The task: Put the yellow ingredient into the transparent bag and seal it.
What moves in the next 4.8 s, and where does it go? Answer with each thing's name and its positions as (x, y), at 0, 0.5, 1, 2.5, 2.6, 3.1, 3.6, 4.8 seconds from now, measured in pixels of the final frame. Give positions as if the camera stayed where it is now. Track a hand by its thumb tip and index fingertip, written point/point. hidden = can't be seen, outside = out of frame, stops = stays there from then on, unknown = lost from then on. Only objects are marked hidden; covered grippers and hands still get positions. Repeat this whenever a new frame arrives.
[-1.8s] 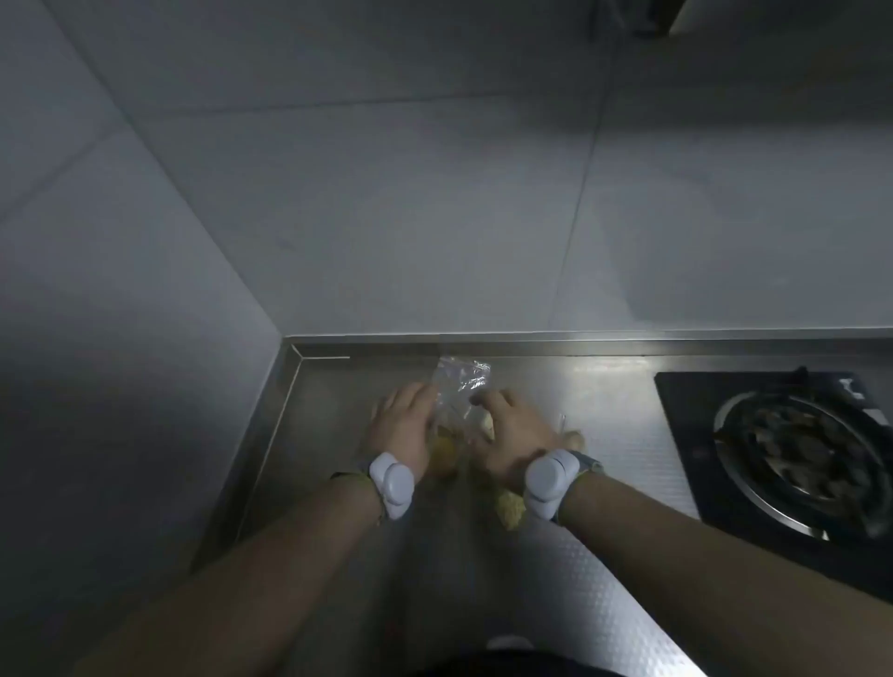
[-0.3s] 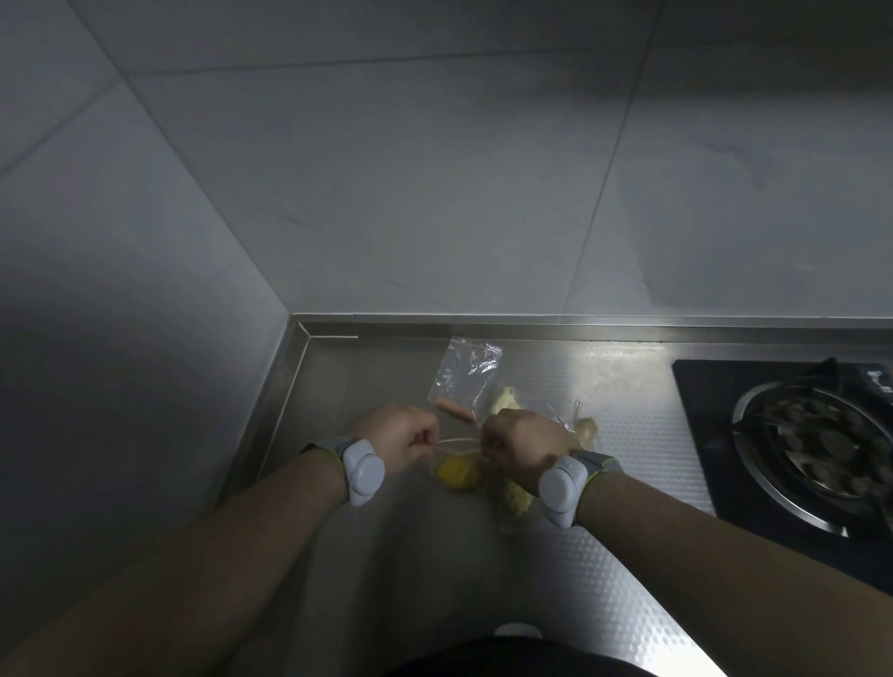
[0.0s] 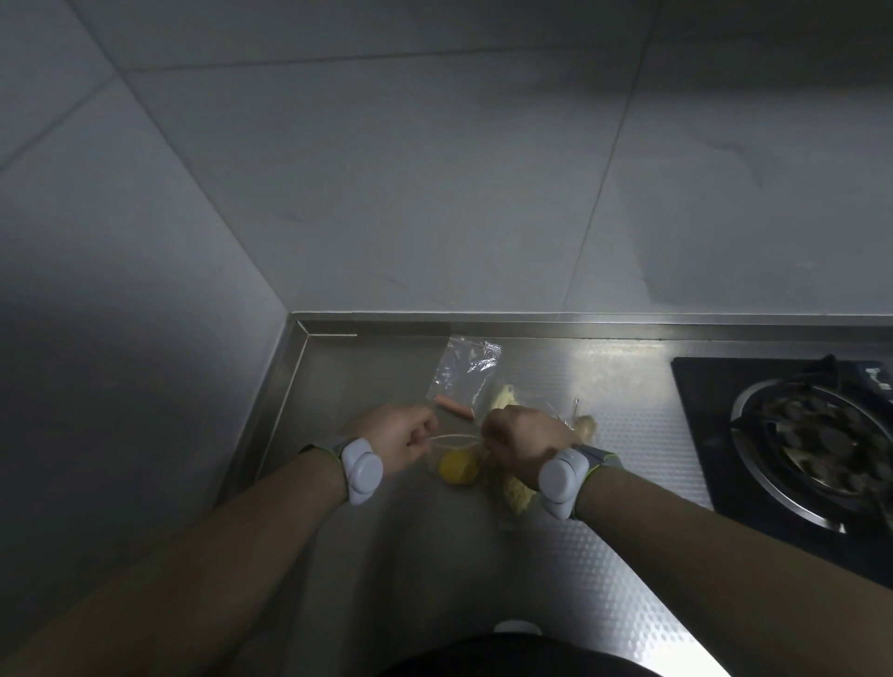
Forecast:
left hand: (426, 446)/(431, 429) (424, 440)/(415, 441) (432, 443)/(423, 444) (449, 447)/(443, 447) (451, 448)/(445, 447) (447, 446)/(442, 447) (444, 447)/(441, 448) (424, 435)/(425, 437)
right hand: (486, 433)/(481, 423) (489, 433)/(487, 432) (478, 439)/(475, 427) (467, 438)/(466, 436) (463, 441)/(466, 437) (460, 448)/(462, 447) (456, 461)/(465, 453) (483, 439)/(487, 436)

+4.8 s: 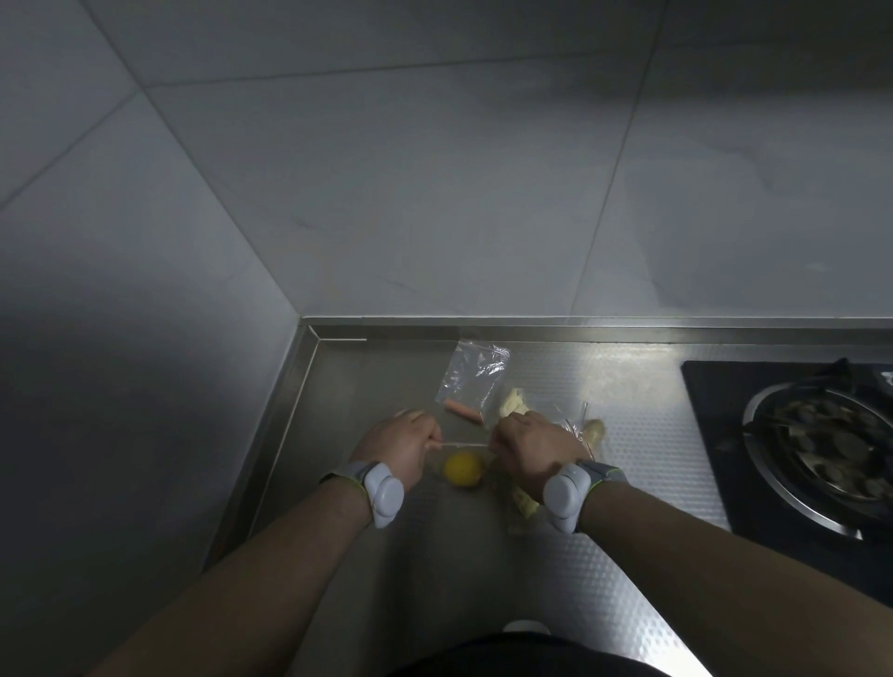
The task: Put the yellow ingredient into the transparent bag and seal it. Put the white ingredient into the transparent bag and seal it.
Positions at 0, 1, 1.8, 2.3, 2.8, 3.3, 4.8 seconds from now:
clear zip bag with yellow lemon: (463, 466) (463, 464) (428, 437) (381, 378) (378, 351) (379, 337) (379, 348)
left hand: (434, 438)/(434, 440) (442, 444)/(438, 433) (410, 425)/(414, 412) (374, 347)/(377, 348) (375, 325)/(377, 314) (370, 288)/(374, 285) (512, 458)/(516, 453)
right hand: (492, 441)/(495, 439) (485, 439)/(492, 436) (457, 405)/(466, 412) (422, 366)/(425, 369) (411, 367)/(413, 371) (407, 371)/(406, 372) (568, 468)/(581, 447)

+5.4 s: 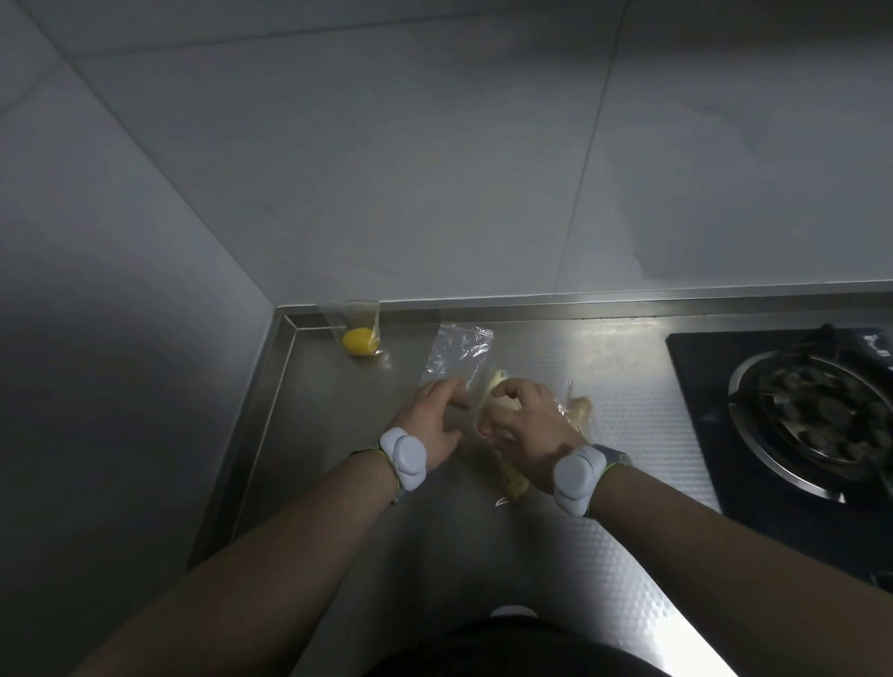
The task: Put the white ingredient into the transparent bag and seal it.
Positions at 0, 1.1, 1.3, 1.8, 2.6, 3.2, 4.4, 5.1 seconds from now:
clear zip bag with pale round potato: (484, 416) (473, 447) (470, 451) stops
left hand: (457, 433)/(461, 382) (443, 438)/(453, 432) (442, 426)/(447, 425) (440, 430)/(439, 426) (445, 435)/(445, 431) (444, 433)/(438, 434) (444, 431)/(444, 428) (454, 427)/(452, 430)
right hand: (489, 439)/(487, 433) (495, 440)/(491, 432) (494, 435)/(490, 428) (495, 430)/(492, 424) (506, 427)/(505, 425) (507, 427)/(506, 427) (494, 426)/(493, 425) (493, 422)/(494, 423)

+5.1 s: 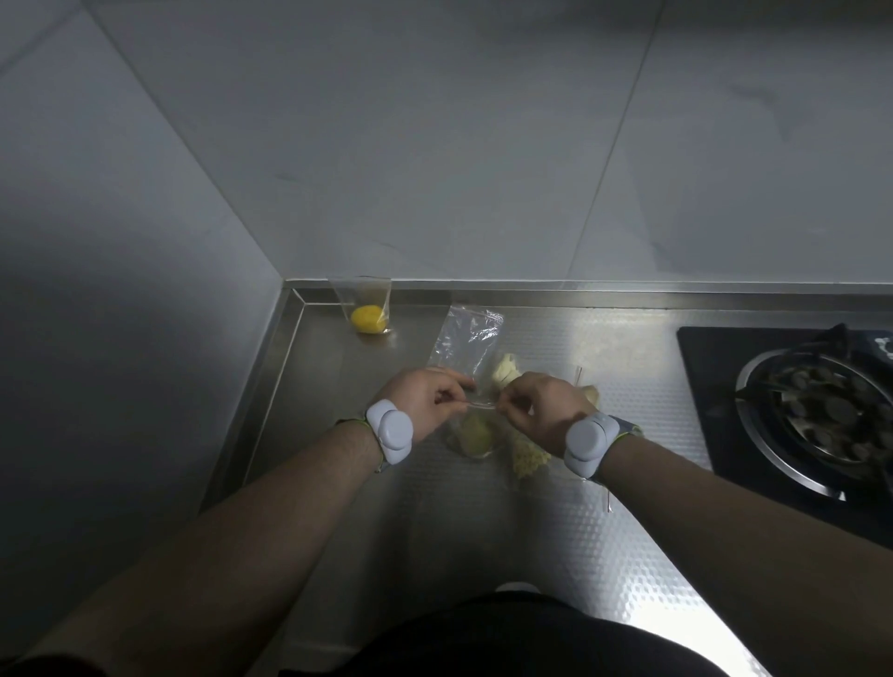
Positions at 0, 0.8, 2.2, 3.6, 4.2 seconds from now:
right hand: (503, 405)/(503, 406) (491, 403)/(491, 404) (474, 403)/(474, 401) (479, 405)/(481, 404) (486, 406)/(486, 403)

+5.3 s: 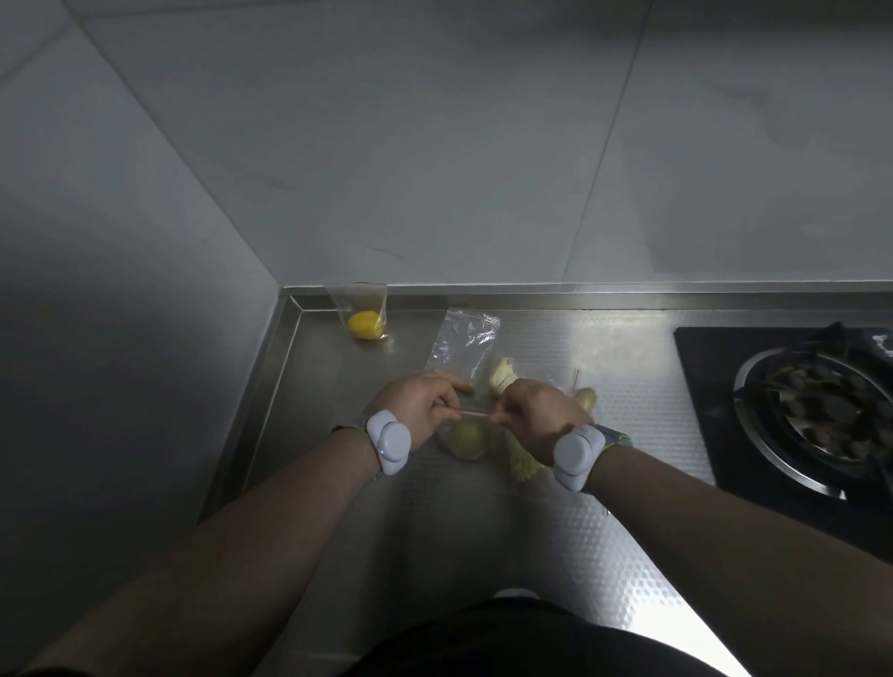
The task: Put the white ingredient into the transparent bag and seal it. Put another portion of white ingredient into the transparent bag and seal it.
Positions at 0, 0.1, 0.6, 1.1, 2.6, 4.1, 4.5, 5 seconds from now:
clear zip bag with pale round potato: (467, 436) (468, 437) (468, 437) (463, 435) (372, 361) (368, 337) stops
clear zip bag with white cabbage piece: (502, 374) (502, 374) (502, 374) (502, 374) (502, 374) (502, 374) (502, 374) (522, 370)
left hand: (453, 417)/(451, 416) (451, 419)/(449, 419) (456, 420)/(448, 420) (440, 416)/(438, 412) (365, 317)/(366, 322) (425, 345)/(439, 338) (482, 390)/(497, 383) (502, 404)/(518, 399)
right hand: (491, 417)/(501, 415) (490, 417)/(502, 416) (500, 414)/(511, 415) (498, 416)/(501, 416) (433, 360)/(427, 357) (479, 381)/(470, 380) (551, 407)/(545, 397) (551, 409)/(556, 392)

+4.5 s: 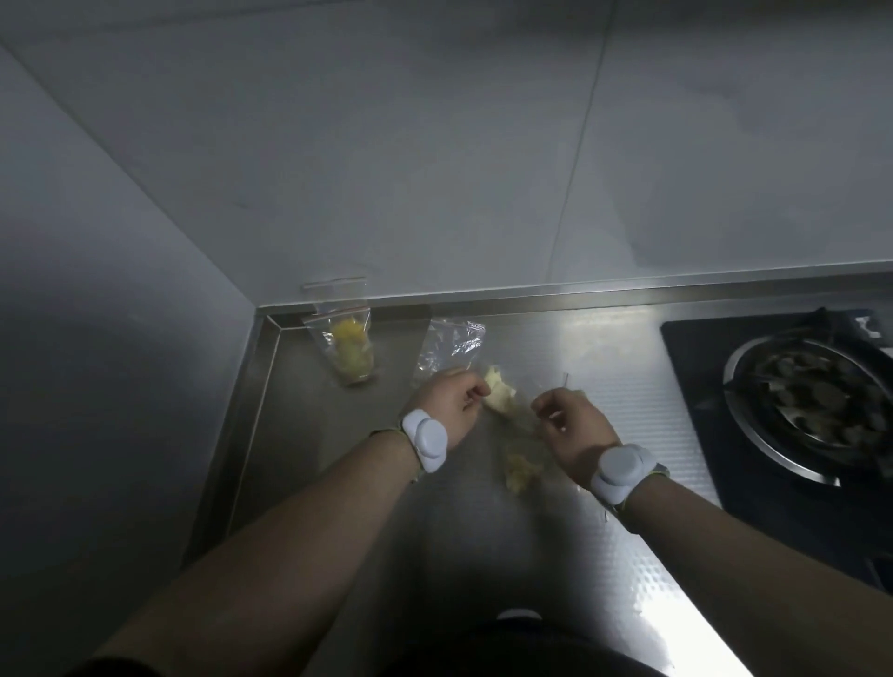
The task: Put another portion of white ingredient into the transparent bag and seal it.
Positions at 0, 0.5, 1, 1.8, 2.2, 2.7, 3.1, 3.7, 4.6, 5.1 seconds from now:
clear zip bag with white cabbage piece: (500, 392) (505, 386) (518, 406) (503, 416) (503, 414) (504, 415) (502, 416) stops
left hand: (470, 403)/(485, 394) (491, 415)/(506, 409) (494, 405)/(490, 386) (474, 399)/(474, 398) (475, 401)/(476, 393) (482, 404)/(479, 399) (481, 404)/(478, 401) (489, 406)/(484, 402) (493, 403)/(492, 401) (487, 399)/(488, 394)
right hand: (540, 417)/(534, 406) (541, 417)/(545, 398) (522, 387)/(503, 365) (519, 407)/(516, 390) (527, 405)/(528, 401) (529, 405)/(531, 408) (521, 408)/(522, 407) (514, 407)/(512, 406) (501, 402)/(503, 401) (500, 400)/(503, 399)

